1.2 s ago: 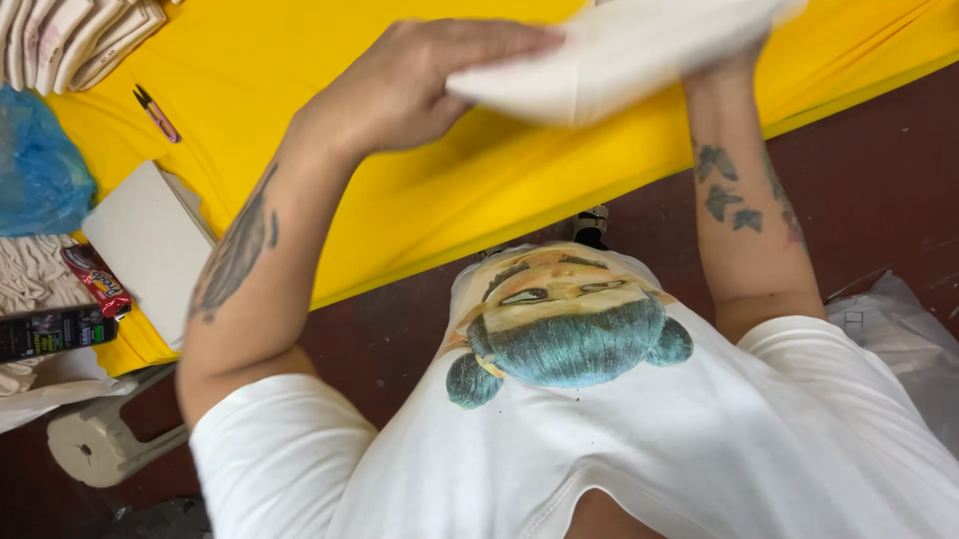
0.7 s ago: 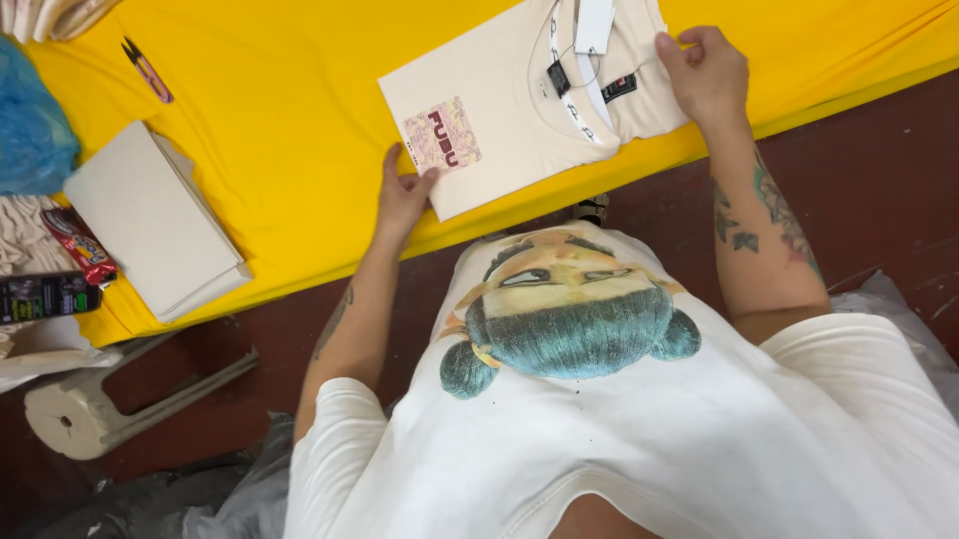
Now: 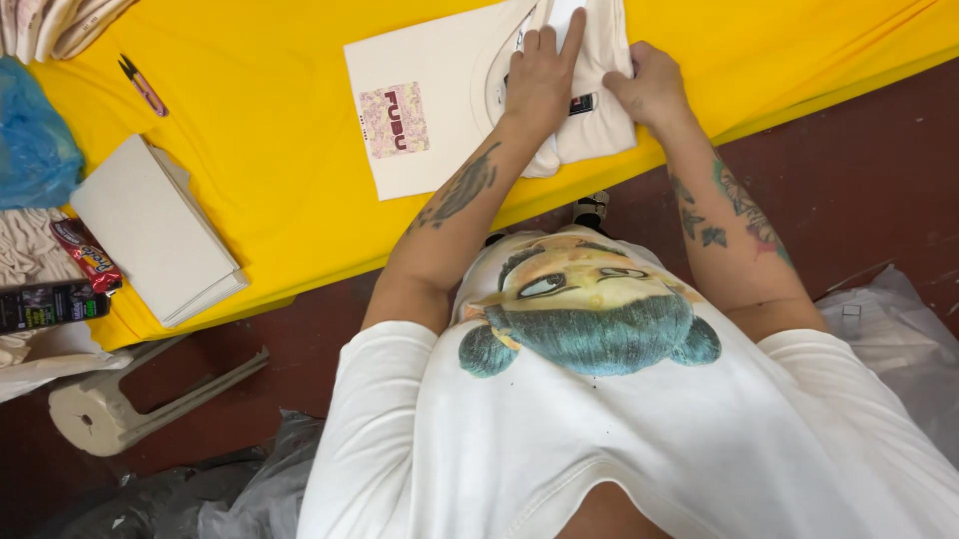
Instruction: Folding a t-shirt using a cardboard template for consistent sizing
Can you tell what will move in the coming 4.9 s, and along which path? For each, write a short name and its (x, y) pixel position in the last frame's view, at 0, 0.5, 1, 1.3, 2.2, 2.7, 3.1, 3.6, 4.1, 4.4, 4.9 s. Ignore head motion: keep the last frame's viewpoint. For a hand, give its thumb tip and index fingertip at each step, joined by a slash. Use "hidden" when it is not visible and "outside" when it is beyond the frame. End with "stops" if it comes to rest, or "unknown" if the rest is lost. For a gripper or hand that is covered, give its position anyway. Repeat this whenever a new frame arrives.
folded cream FUBU t-shirt with tags: (487, 93) (486, 99) (452, 104) (433, 116) (435, 102) (437, 102) (425, 95) (422, 94) (420, 92) (423, 83) (427, 84)
left hand: (560, 75)/(574, 9) (410, 135)/(375, 124) (487, 39)/(485, 40) (478, 94)/(488, 75) (513, 144)/(519, 141) (524, 15)/outside outside outside outside outside outside
right hand: (607, 76)/(619, 72) (595, 82)/(586, 54) (516, 88)/(505, 76) (512, 99)/(483, 76) (501, 126)/(486, 79) (479, 138)/(460, 46) (474, 109)/(456, 71) (472, 109)/(458, 74) (485, 112)/(467, 79) (483, 105)/(477, 65) (492, 108)/(470, 46)

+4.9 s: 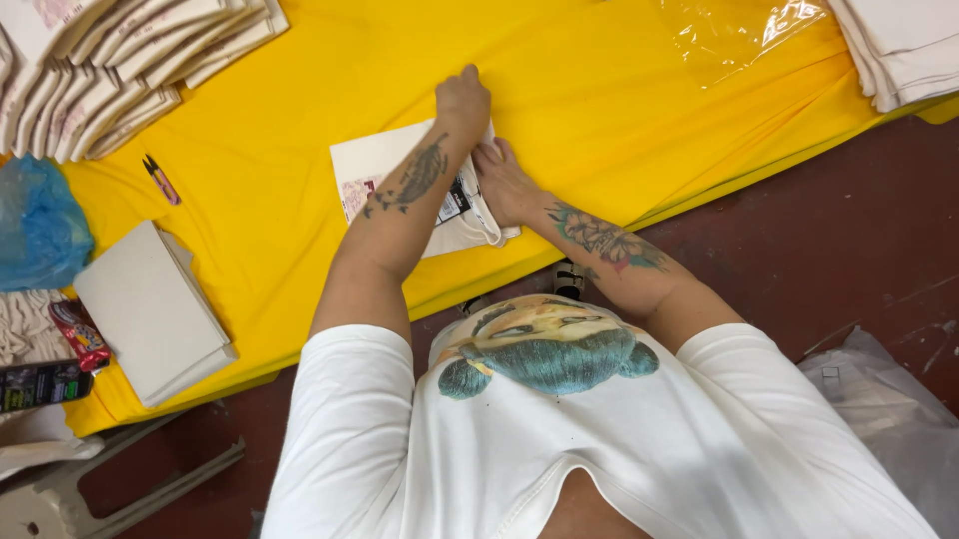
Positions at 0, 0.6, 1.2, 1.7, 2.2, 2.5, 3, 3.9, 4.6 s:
folded cream FUBU t-shirt with tags: (417, 190) (421, 201) (430, 203) (500, 193) (514, 197) (519, 194) (521, 189) (528, 193) (510, 199)
left hand: (474, 100)/(474, 96) (494, 104)/(501, 96) (370, 193)/(361, 184) (423, 238)/(425, 233) (411, 194)/(408, 194) (418, 177)/(416, 178) (488, 90)/(498, 90) (488, 85)/(494, 77) (410, 191)/(406, 192)
right hand: (474, 209)/(454, 161) (463, 206)/(447, 166) (499, 211)/(509, 196) (472, 197)/(477, 172) (467, 271)/(469, 223) (467, 274)/(466, 226) (474, 280)/(469, 224) (480, 282)/(471, 226) (514, 284)/(512, 226)

